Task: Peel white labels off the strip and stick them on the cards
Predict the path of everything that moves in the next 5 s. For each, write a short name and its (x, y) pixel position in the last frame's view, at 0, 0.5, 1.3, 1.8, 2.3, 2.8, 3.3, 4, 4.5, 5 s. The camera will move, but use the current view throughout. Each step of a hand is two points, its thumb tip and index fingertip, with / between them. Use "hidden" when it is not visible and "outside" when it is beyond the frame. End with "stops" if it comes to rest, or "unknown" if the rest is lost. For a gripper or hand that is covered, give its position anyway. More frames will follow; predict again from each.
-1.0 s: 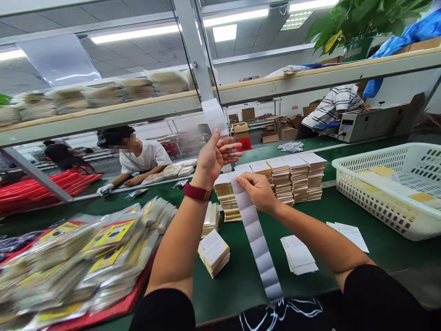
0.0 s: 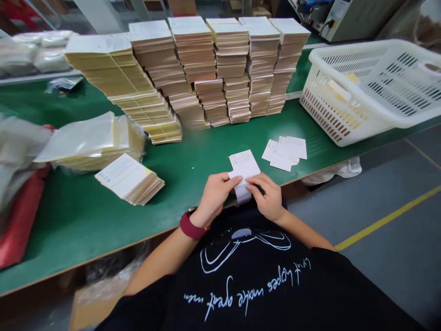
white label strip: (240, 188) (235, 190) (243, 192) (244, 193) (240, 188) (238, 187) (250, 193) (246, 185) (246, 183) (247, 189)
white printed card: (245, 165) (245, 165) (245, 165) (246, 165) (278, 150) stops
small white label: hidden (268, 183) (244, 169) (248, 170) (277, 155) hidden hidden hidden hidden hidden
small white label: hidden hidden hidden hidden hidden (238, 183) (255, 160) (243, 168) (245, 169) (245, 172)
left hand: (244, 178)/(244, 179) (230, 175)/(233, 180) (241, 190)/(247, 185) (241, 189)/(246, 183) (238, 184)/(243, 180) (245, 193)/(247, 185) (243, 199)/(247, 200) (239, 196)/(245, 191) (241, 195)/(246, 188) (240, 198)/(249, 191)
right hand: (250, 185)/(244, 183) (276, 180)/(268, 182) (250, 161)/(250, 157) (251, 159)/(250, 159) (275, 150)/(280, 140) (245, 185)/(239, 184) (265, 165)/(260, 163) (250, 176)/(245, 176) (249, 173)/(252, 171) (248, 164)/(254, 152)

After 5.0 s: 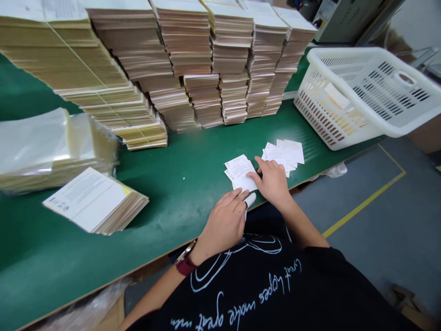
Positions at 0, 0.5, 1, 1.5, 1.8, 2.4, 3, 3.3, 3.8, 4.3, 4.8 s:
white label strip: (249, 200) (225, 204) (42, 292) (5, 304) (18, 290) (40, 328) (144, 290) (122, 308) hidden outside outside
white printed card with yellow front: (242, 173) (248, 170) (214, 199) (219, 185) (219, 183) (188, 166) (166, 212) (144, 222) hidden hidden hidden
clear plastic sleeve: (33, 140) (33, 140) (33, 140) (33, 140) (24, 146) (148, 179) (177, 198) (167, 199) (79, 295) outside outside
small white label: (245, 180) (251, 176) (218, 204) hidden hidden hidden hidden hidden hidden hidden hidden
left hand: (242, 212)/(252, 202) (227, 207)/(231, 206) outside outside outside/(7, 183) (105, 214)/(86, 230) (155, 228)/(150, 241) (120, 240)/(125, 249) unknown
right hand: (248, 172)/(253, 158) (259, 164)/(256, 163) (222, 195)/(215, 193) (228, 189)/(218, 186) (231, 183)/(226, 177) (220, 169)/(217, 154) (191, 193)/(159, 196) (174, 230)/(166, 224) unknown

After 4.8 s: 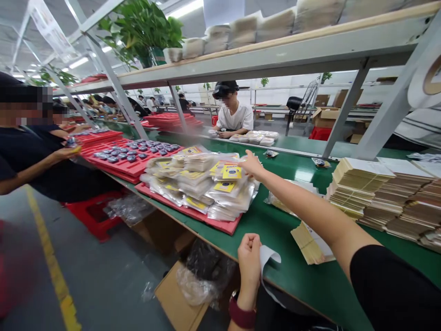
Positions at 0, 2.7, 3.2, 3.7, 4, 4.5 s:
white label strip: (266, 267) (228, 249) (220, 242) (348, 242) outside hidden
white printed card with yellow front: (232, 172) (241, 163) (234, 168) (297, 184) hidden hidden
clear plastic sleeve: (232, 171) (241, 163) (234, 168) (297, 184) hidden hidden
left hand: (260, 235)/(258, 241) (222, 162)/(219, 167) (232, 170)/(224, 163) (328, 230)/(325, 217) outside unknown
right hand: (237, 164)/(245, 150) (251, 155)/(252, 157) (241, 163)/(245, 162) (354, 262)/(346, 234) outside unknown

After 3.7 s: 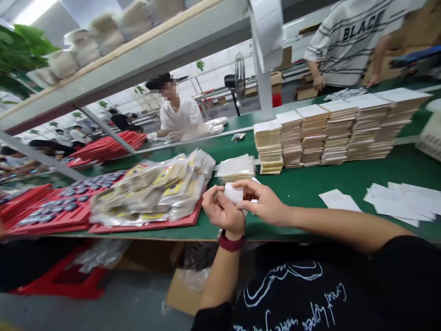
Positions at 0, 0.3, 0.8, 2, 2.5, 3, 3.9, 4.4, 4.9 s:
white label strip: (233, 194) (333, 192) outside (360, 229) (356, 227) (357, 227) (358, 229) (358, 229) (346, 219)
white printed card: hidden hidden hidden (345, 199) (345, 199) (345, 199) (345, 204) (380, 193) (396, 194)
small white label: hidden hidden outside (365, 199) (353, 210) (349, 211) (347, 212) (380, 200) (398, 198)
left hand: (216, 193)/(216, 185) (352, 194)/(349, 169) outside (348, 223)/(349, 225) (343, 225)/(348, 226) (344, 226)/(349, 226) (345, 225)/(350, 225) (346, 224)/(350, 226) (335, 212)/(339, 212)
right hand: (236, 205)/(231, 190) (351, 180)/(341, 177) outside (378, 192)/(377, 194) (362, 203)/(361, 205) (359, 203)/(357, 207) (355, 209)/(357, 196) (402, 194)/(396, 181) (360, 229)/(352, 219)

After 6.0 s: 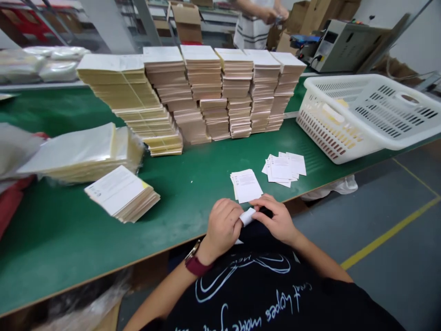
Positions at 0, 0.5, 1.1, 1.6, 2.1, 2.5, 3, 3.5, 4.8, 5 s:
white label strip: (246, 218) (239, 217) (249, 212) (250, 211) (244, 215) (239, 215) (243, 212) (255, 212) (241, 210) (240, 211)
white printed card: (247, 185) (247, 185) (247, 185) (247, 185) (252, 195) (270, 187) (278, 168) stops
white printed card: hidden hidden hidden hidden (245, 183) (245, 183) (245, 183) (245, 183) (252, 195) (254, 197)
small white label: (248, 215) (251, 210) (248, 190) (247, 191) (254, 201) (273, 189) (279, 174) hidden hidden hidden
small white label: hidden hidden hidden hidden hidden hidden (245, 208) (269, 192) (254, 198) (256, 201)
left hand: (239, 214)/(245, 217) (238, 212)/(242, 215) (241, 213)/(245, 216) (241, 213)/(248, 212) (236, 215)/(242, 218) (231, 207)/(234, 220) (236, 206)/(238, 214) (242, 210)/(247, 210) (233, 209)/(240, 210) (231, 205)/(236, 212)
right hand: (252, 214)/(248, 207) (263, 206)/(262, 211) (252, 184)/(252, 183) (252, 180)/(255, 176) (260, 214)/(252, 208) (284, 194)/(275, 188) (256, 213)/(250, 207) (276, 190)/(272, 191) (259, 215)/(253, 211) (265, 208)/(256, 205)

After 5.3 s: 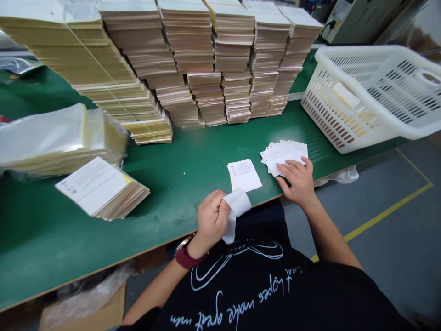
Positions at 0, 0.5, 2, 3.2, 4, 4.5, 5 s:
white label strip: (236, 207) (239, 206) (248, 205) (245, 203) (248, 202) stops
white printed card: (244, 175) (244, 175) (243, 176) (276, 132) stops
small white label: hidden (237, 200) (246, 182) (279, 134) stops
small white label: hidden hidden hidden (247, 200) (262, 176) (246, 179) (245, 180)
left hand: (227, 196)/(229, 210) (233, 203)/(238, 193) (239, 206)/(244, 205) (235, 202)/(240, 192) (238, 203)/(244, 203) (240, 204)/(245, 204) (242, 204)/(245, 203)
right hand: (281, 177)/(277, 166) (253, 204)/(247, 198) (251, 181)/(252, 163) (255, 198)/(251, 195) (271, 173)/(271, 172) (252, 176)/(251, 173) (251, 175)/(249, 173)

